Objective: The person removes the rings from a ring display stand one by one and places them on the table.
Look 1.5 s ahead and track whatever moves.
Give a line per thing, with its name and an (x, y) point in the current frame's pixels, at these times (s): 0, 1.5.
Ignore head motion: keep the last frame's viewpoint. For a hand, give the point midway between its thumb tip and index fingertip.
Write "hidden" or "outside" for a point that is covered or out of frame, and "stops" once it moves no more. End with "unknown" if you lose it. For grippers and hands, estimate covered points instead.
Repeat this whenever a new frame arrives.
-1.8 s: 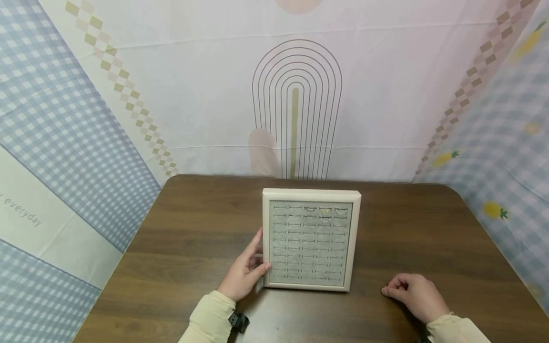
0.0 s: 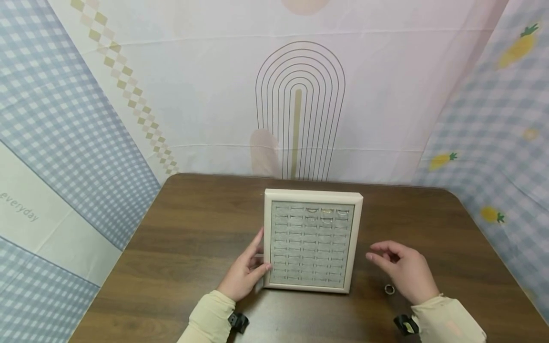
right hand: (369, 251) (352, 221)

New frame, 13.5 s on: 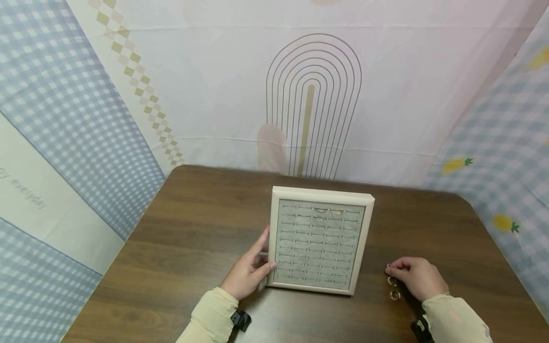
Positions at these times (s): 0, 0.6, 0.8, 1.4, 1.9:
right hand: (388, 268) (386, 263) (384, 256) (379, 238) (354, 224)

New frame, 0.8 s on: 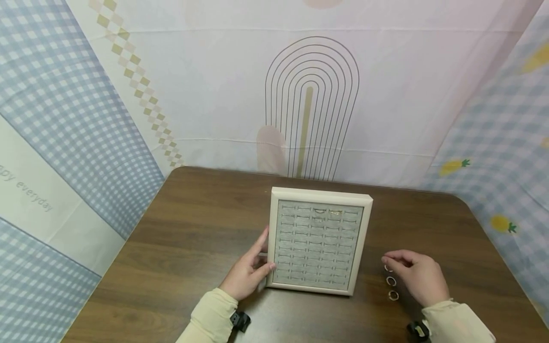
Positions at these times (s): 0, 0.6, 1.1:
right hand: (383, 257) (377, 238) (353, 225)

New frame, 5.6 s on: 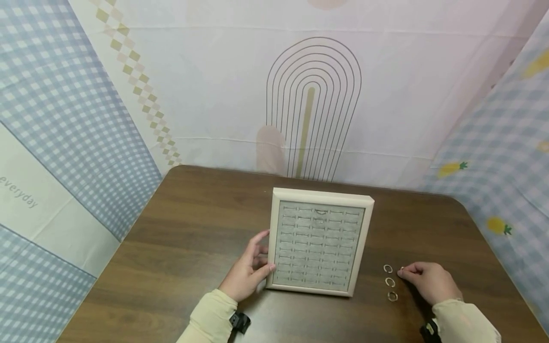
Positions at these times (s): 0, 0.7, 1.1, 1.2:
right hand: (399, 271) (377, 241) (361, 232) (354, 231)

